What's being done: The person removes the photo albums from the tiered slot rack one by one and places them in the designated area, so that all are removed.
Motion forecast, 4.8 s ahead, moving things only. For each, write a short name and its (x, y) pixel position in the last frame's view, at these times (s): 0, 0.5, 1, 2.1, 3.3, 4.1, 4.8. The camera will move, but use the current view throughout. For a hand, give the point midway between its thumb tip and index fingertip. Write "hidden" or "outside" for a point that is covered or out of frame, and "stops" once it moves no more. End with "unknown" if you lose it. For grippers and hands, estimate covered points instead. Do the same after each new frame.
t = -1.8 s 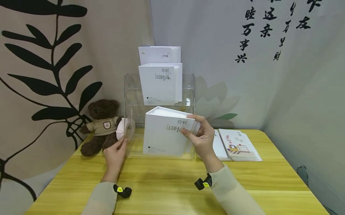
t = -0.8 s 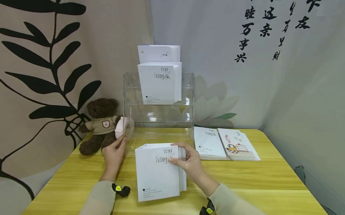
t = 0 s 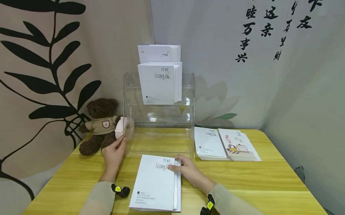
right hand: (165, 164) (165, 163) (164, 163) (164, 164) (161, 168) (167, 140) (170, 68)

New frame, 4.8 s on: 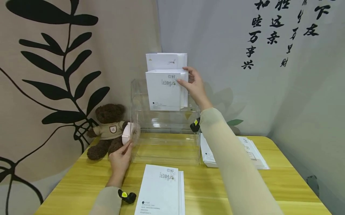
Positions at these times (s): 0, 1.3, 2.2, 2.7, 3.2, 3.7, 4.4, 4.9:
white photo album with Chinese lettering: (166, 91) (165, 94) (167, 96) (167, 95) (162, 86) (165, 96) (188, 174) (202, 190)
right hand: (177, 74) (170, 86) (176, 93) (176, 90) (170, 80) (181, 89) (199, 155) (208, 171)

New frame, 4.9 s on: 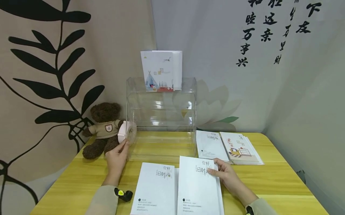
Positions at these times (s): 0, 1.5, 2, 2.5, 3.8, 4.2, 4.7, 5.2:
right hand: (204, 168) (204, 169) (204, 168) (203, 168) (194, 96) (177, 68) (167, 57) (165, 67)

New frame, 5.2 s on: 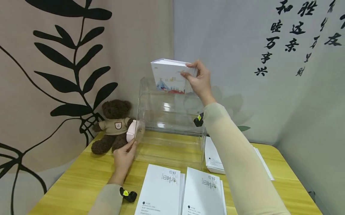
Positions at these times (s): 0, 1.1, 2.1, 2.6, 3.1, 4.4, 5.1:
photo album with blue tent illustration: (171, 78) (187, 99) (207, 127) (226, 158) (244, 188) (245, 203) (245, 203)
right hand: (181, 70) (211, 97) (231, 124) (243, 146) (253, 168) (250, 181) (251, 180)

